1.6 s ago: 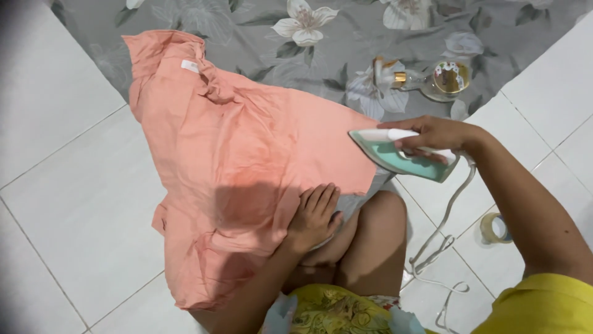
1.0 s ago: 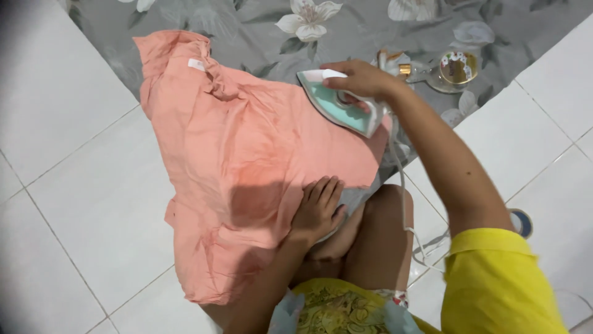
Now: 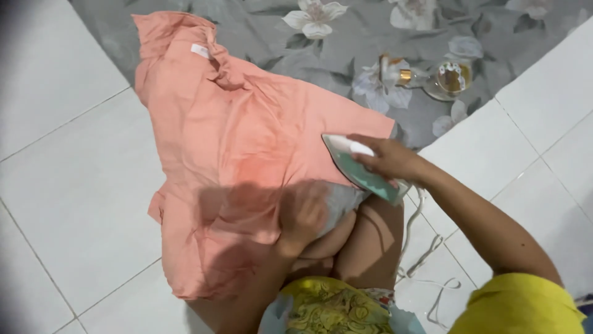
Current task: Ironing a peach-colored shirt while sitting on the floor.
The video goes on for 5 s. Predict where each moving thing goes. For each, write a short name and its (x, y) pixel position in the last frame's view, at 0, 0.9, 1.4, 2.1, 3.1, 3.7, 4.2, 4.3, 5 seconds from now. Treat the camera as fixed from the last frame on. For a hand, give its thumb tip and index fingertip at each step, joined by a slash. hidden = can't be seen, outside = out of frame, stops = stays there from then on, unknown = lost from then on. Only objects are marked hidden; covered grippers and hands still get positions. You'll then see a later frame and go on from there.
teal and white electric iron: (363, 168) (352, 191) (312, 109) (324, 169) (397, 157) (336, 101) (422, 58) (399, 46) (363, 32)
peach-colored shirt: (241, 148) (241, 148) (241, 148) (241, 148) (241, 148) (241, 148) (245, 151) (247, 155) (254, 163)
left hand: (326, 204)/(329, 190) (297, 185)/(297, 177) (293, 188)/(298, 177) (291, 187)/(298, 177) (357, 212)/(343, 178) (348, 200)/(353, 177) (362, 210)/(366, 191) (367, 229)/(367, 212) (257, 96)/(236, 90)
right hand: (356, 157)/(350, 136) (343, 177)/(340, 160) (302, 77)/(302, 63) (316, 151)/(309, 133) (391, 141)/(384, 125) (320, 79)/(312, 65) (381, 76)/(372, 56) (374, 69)/(354, 48) (348, 123)/(350, 118)

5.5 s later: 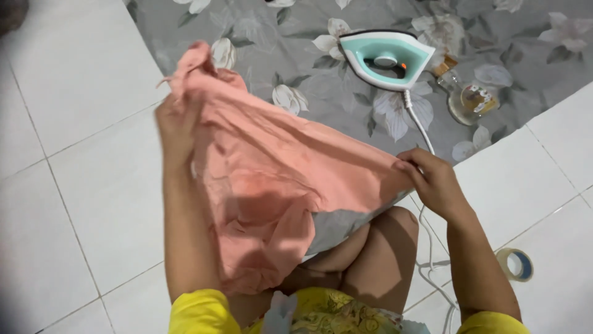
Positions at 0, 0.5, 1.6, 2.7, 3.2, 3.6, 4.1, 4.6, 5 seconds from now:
teal and white electric iron: (385, 58) (385, 58) (385, 58) (351, 130) (342, 120) (342, 120) (339, 115) (366, 137) (353, 129)
peach-colored shirt: (269, 176) (292, 169) (280, 167) (270, 164) (272, 175) (267, 171) (270, 172) (275, 176) (274, 170)
left hand: (199, 95)/(199, 99) (229, 92)/(222, 86) (254, 181)/(242, 171) (283, 97)/(276, 93) (275, 107)/(266, 106) (276, 110)/(274, 118) (274, 110)/(275, 116) stops
right hand: (399, 167)/(399, 162) (428, 153)/(426, 151) (320, 132)/(319, 105) (341, 122)/(356, 110) (327, 109)/(344, 100) (329, 108)/(349, 102) (324, 103)/(342, 96) (353, 123)/(371, 113) (339, 116)/(359, 109)

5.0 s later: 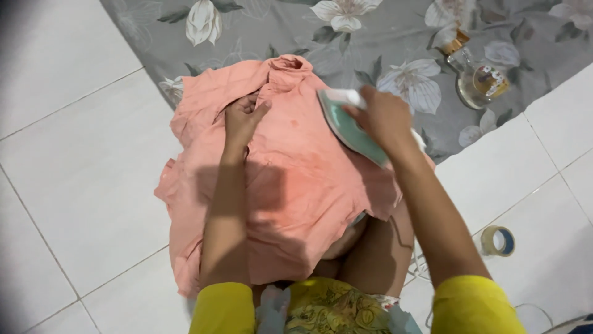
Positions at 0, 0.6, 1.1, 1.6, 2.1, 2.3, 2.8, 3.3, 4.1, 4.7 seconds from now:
teal and white electric iron: (358, 125) (357, 167) (317, 121) (410, 69) (411, 52) stops
peach-colored shirt: (276, 172) (266, 174) (269, 167) (295, 158) (295, 158) (295, 158) (261, 152) (266, 158) (249, 169) (243, 165)
clear spray bottle with gold collar: (474, 78) (474, 78) (474, 78) (474, 78) (484, 69) (472, 61) (416, 104) (337, 166) (296, 224) (291, 241)
left hand: (268, 102)/(266, 103) (267, 100)/(266, 102) (259, 125)/(251, 121) (244, 124)/(239, 119) (237, 118)/(233, 118) (231, 125)/(234, 124) (238, 197)/(231, 181) (249, 229)/(235, 200) (200, 266)/(194, 249) (155, 200)/(156, 181)
right hand: (344, 109)/(364, 103) (347, 160)/(359, 145) (301, 110)/(320, 98) (390, 110)/(387, 74) (463, 87)/(489, 52) (456, 77)/(478, 51) unknown

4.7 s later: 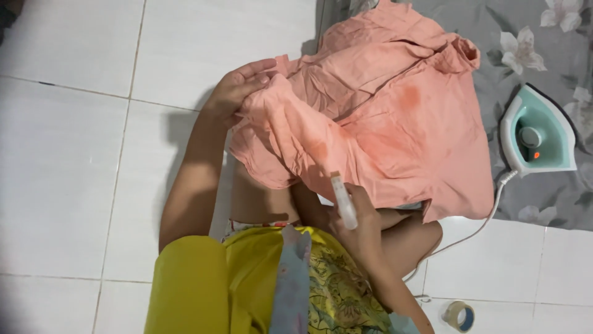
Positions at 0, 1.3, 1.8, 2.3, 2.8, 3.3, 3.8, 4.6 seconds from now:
teal and white electric iron: (537, 133) (537, 133) (537, 133) (537, 133) (553, 168) (462, 161) (458, 147) (443, 156)
peach-colored shirt: (371, 121) (393, 144) (392, 149) (392, 149) (392, 149) (393, 141) (385, 143) (372, 147)
clear spray bottle with gold collar: (346, 212) (539, 270) (588, 255) outside stops
left hand: (265, 79)/(274, 64) (315, 163)/(321, 144) (417, 158)/(422, 147) (401, 140)/(402, 131) (420, 82)/(413, 72) (445, 70)/(435, 66) (425, 73)/(412, 69) (385, 99)/(384, 91)
right hand: (336, 213)/(342, 185) (549, 236)/(569, 233) (591, 212)/outside outside (529, 178)/(545, 175) (472, 152)/(492, 161) (473, 137)/(495, 142) (453, 143)/(475, 147)

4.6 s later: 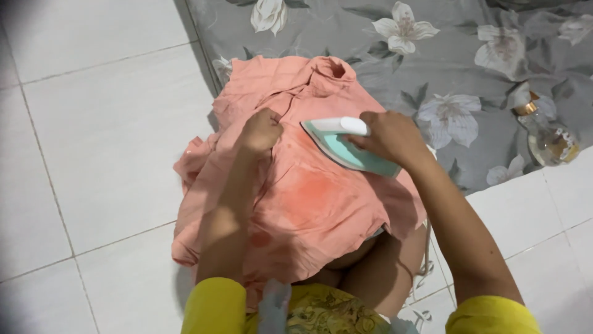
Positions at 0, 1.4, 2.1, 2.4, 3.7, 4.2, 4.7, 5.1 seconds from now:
teal and white electric iron: (352, 146) (312, 117) (402, 143) (375, 113) (375, 161) (366, 170) (305, 137) (309, 140)
left hand: (280, 125)/(277, 119) (261, 139)/(259, 139) (359, 172)/(344, 140) (362, 173)/(347, 140) (291, 136)/(282, 132) (284, 129)/(278, 131) (271, 154)/(258, 147) (266, 156)/(257, 152)
right hand: (343, 136)/(364, 127) (299, 115)/(322, 99) (390, 134)/(415, 128) (365, 104)/(389, 99) (371, 159)/(394, 148) (363, 168)/(381, 158) (301, 136)/(318, 125) (301, 141)/(318, 124)

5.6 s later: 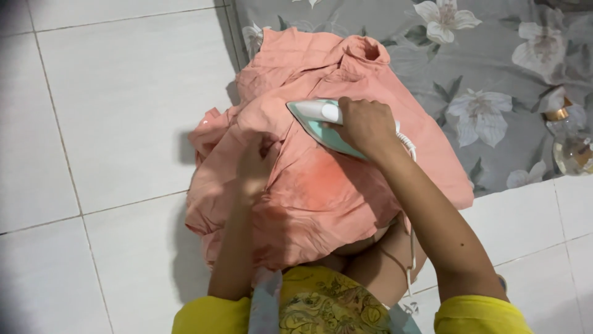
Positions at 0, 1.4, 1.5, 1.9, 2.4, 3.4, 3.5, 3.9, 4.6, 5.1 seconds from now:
teal and white electric iron: (334, 126) (363, 142) (340, 134) (381, 154) (398, 159) (341, 119) (323, 101) (308, 98) (412, 161) (316, 112)
left hand: (279, 145)/(275, 139) (287, 170)/(280, 159) (286, 169)/(278, 153) (286, 155)/(279, 145) (296, 153)/(292, 136) (285, 138)/(280, 121) (283, 137)/(273, 118) (297, 146)/(284, 122) (334, 165)/(318, 131) (291, 144)/(282, 120)
right hand: (331, 124)/(348, 112) (351, 141)/(376, 132) (330, 134)/(355, 126) (368, 157)/(394, 150) (389, 152)/(415, 149) (327, 110)/(355, 113) (305, 89)/(334, 95) (287, 85)/(312, 81) (404, 145)/(422, 146) (301, 106)/(325, 103)

